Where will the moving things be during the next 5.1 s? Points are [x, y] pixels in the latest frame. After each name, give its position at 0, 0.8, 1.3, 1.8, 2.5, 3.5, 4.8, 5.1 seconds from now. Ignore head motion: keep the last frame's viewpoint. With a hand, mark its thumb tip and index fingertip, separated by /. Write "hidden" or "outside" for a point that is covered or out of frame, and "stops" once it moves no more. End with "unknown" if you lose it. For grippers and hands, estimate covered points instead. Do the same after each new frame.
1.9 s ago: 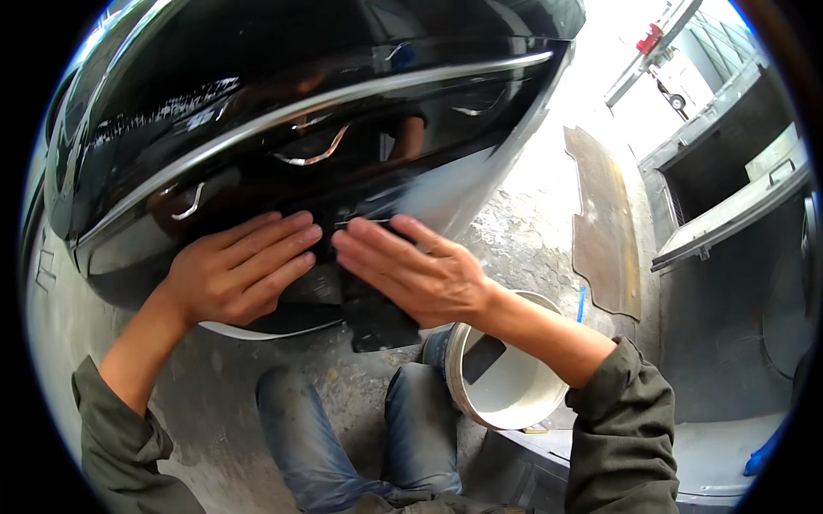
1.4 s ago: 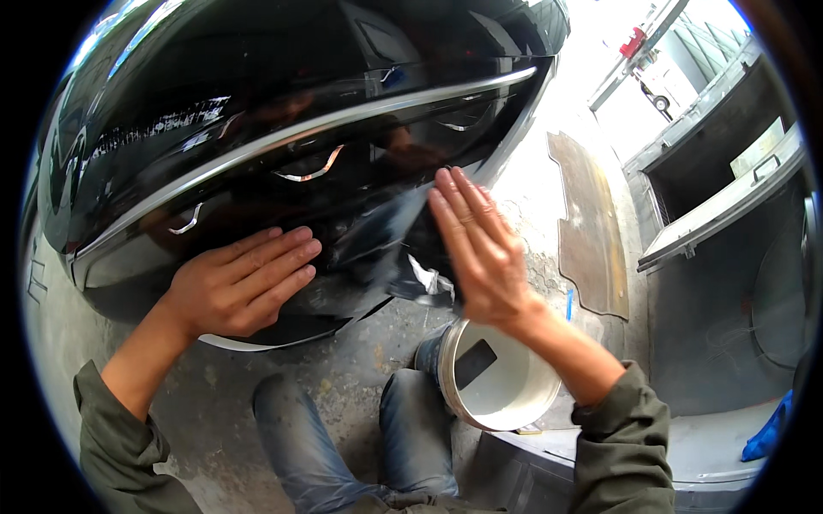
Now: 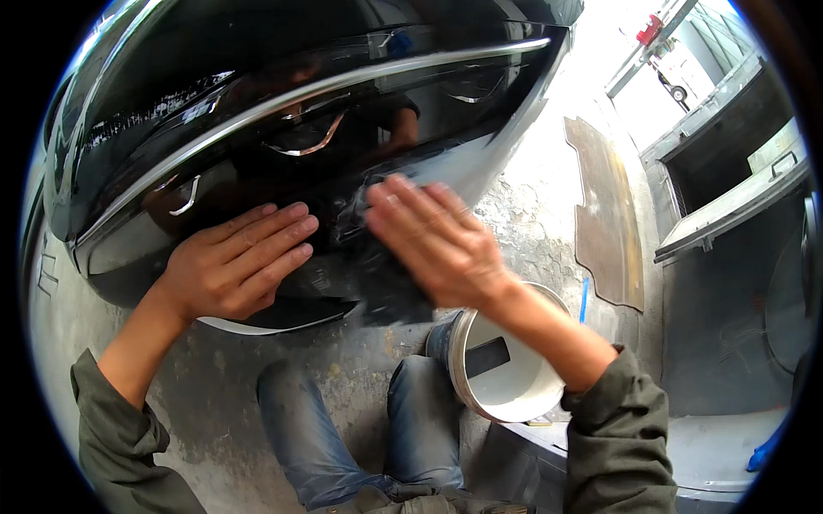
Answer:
black sandpaper sheet: [392, 276] [514, 340] [509, 340] [526, 199] [413, 238] [473, 204] [464, 196] [468, 196]
left hand: [266, 264]/[304, 239] [440, 221]/[489, 174] [305, 264]/[356, 243] [291, 262]/[347, 229] [288, 267]/[349, 231] [284, 263]/[344, 230] [274, 258]/[325, 240] [274, 260]/[331, 241]
right hand: [410, 253]/[378, 209] [518, 340]/[509, 330] [506, 343]/[498, 340] [549, 181]/[517, 175] [389, 213]/[395, 228] [437, 219]/[408, 183] [387, 253]/[407, 185] [393, 241]/[400, 191]

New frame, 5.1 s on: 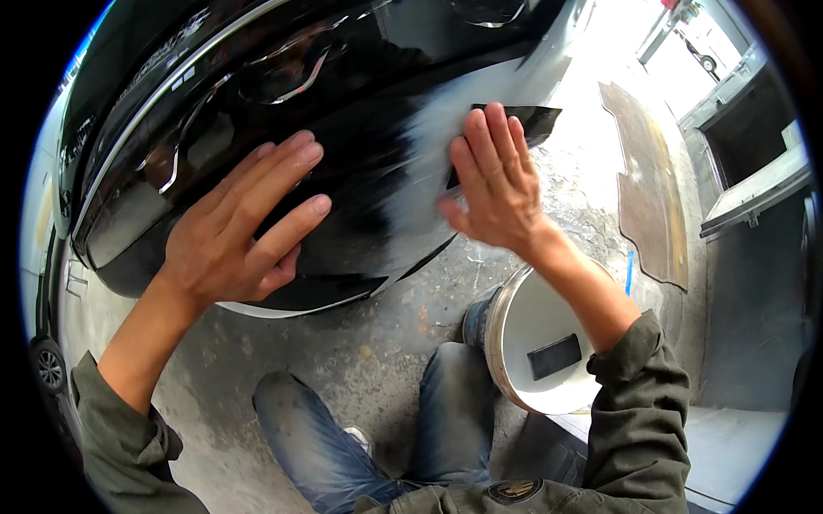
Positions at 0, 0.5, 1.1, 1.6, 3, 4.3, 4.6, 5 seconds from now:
black sandpaper sheet: [507, 141] [480, 167] [424, 207] [597, 155] [546, 131] [565, 173] [553, 171] [553, 151]
left hand: [278, 230]/[330, 196] [284, 227]/[340, 190] [300, 235]/[354, 172] [496, 146]/[534, 92] [401, 197]/[429, 151] [388, 201]/[414, 161] [364, 207]/[395, 168] [335, 222]/[366, 178]
right hand: [422, 202]/[422, 138] [389, 238]/[393, 172] [444, 218]/[440, 188] [596, 156]/[584, 129] [525, 123]/[524, 84] [539, 175]/[503, 119] [503, 160]/[475, 103] [503, 155]/[478, 94]

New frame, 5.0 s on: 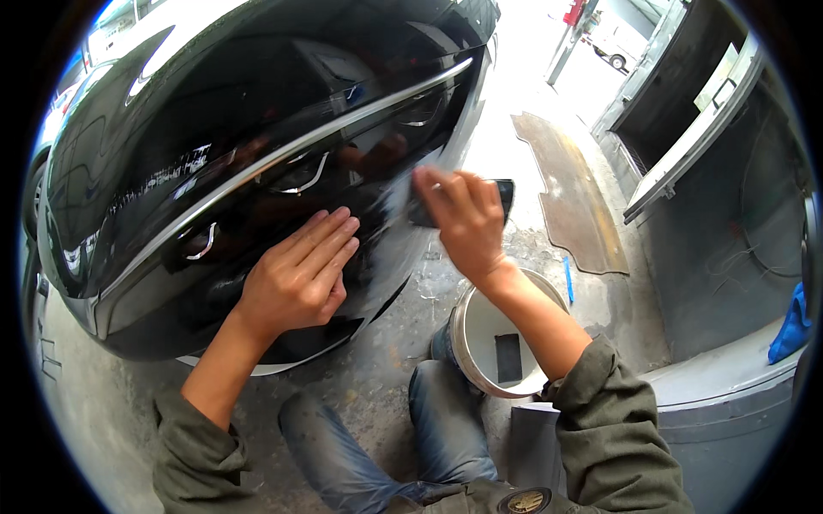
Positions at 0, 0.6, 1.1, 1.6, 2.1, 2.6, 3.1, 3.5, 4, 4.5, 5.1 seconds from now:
black sandpaper sheet: [460, 203] [441, 220] [479, 200] [471, 199] [470, 190] [466, 188] [464, 187] [457, 213] [481, 149] [484, 162] [468, 192]
left hand: [331, 271]/[349, 239] [329, 273]/[347, 240] [401, 253]/[417, 200] [409, 226]/[409, 207] [413, 232]/[411, 214] [412, 231]/[411, 211] stops
right hand: [429, 211]/[410, 177] [414, 225]/[401, 192] [477, 206]/[473, 187] [448, 163]/[456, 180] [446, 156]/[457, 180] [442, 154]/[448, 177] [442, 154]/[449, 177] [439, 173]/[448, 190] [459, 138]/[475, 146] [462, 137]/[477, 145] [457, 151]/[464, 163]

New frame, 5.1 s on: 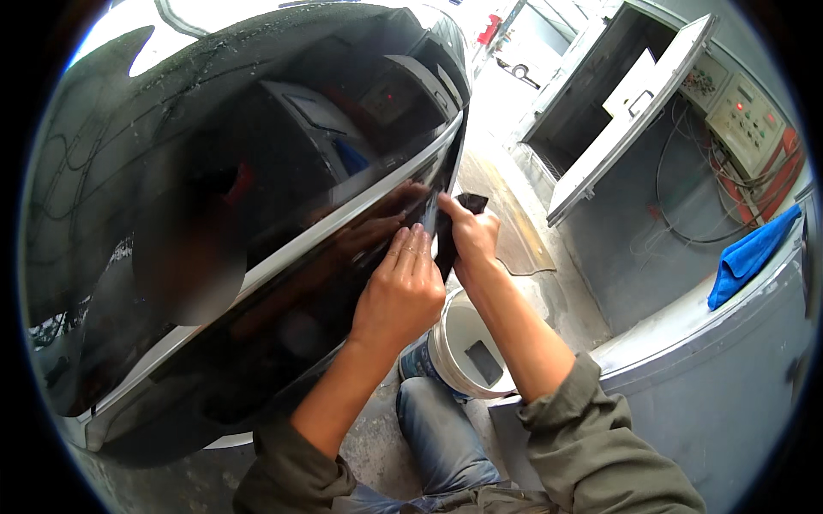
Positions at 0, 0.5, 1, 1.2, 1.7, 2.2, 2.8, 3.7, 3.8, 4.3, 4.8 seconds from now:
black sandpaper sheet: [454, 229] [451, 231] [456, 225] [464, 211] [465, 210] [468, 208] [458, 220] [468, 363] [470, 359] [478, 240] [442, 223]
right hand: [442, 193]/[447, 203] [438, 193]/[443, 211] [442, 199]/[444, 212] [448, 190]/[454, 199] [444, 186]/[451, 195] [444, 184]/[448, 192] [443, 190]/[447, 200] [455, 368]/[454, 361] [457, 369]/[453, 364] [478, 245]/[467, 224] [449, 245]/[439, 205]

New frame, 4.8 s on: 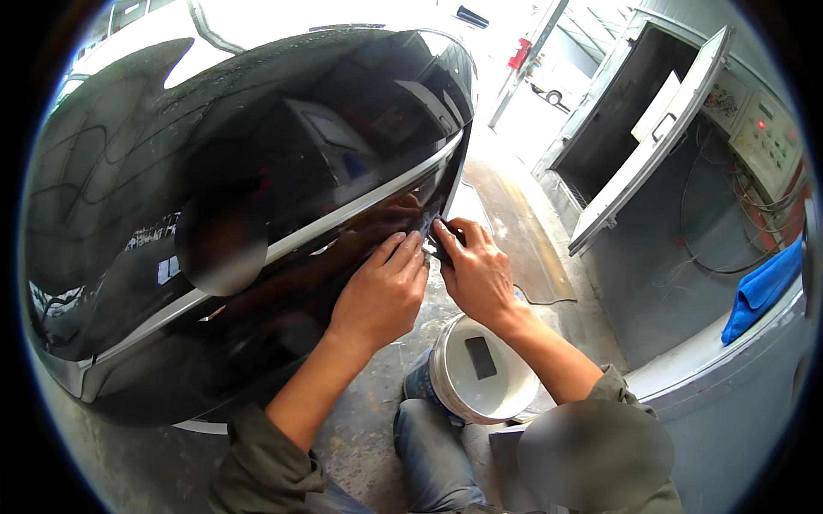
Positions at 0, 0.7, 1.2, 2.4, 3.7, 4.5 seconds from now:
black sandpaper sheet: [444, 242] [470, 233] [482, 228] [465, 374] [434, 236] [451, 203]
left hand: [415, 286]/[417, 261] [417, 283]/[413, 268] [414, 284]/[412, 268] [387, 291]/[416, 262] [379, 303]/[394, 295] [382, 305]/[396, 296]
right hand: [450, 263]/[441, 223] [457, 237]/[454, 211] [455, 234]/[454, 213] [464, 375]/[460, 369] [415, 225]/[421, 233] [435, 181]/[444, 191]

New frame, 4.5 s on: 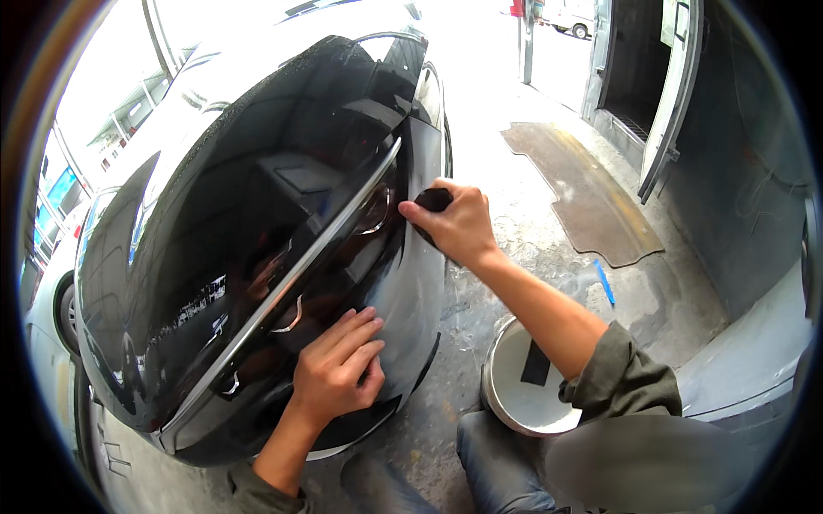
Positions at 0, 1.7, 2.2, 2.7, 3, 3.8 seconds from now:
black sandpaper sheet: [432, 216] [437, 232] [438, 227] [427, 268] [430, 232] [415, 287]
right hand: [401, 200]/[423, 203] [407, 212]/[423, 211] [406, 216]/[422, 221] [400, 253]/[413, 257] [402, 222]/[416, 226] [391, 269]/[403, 269]

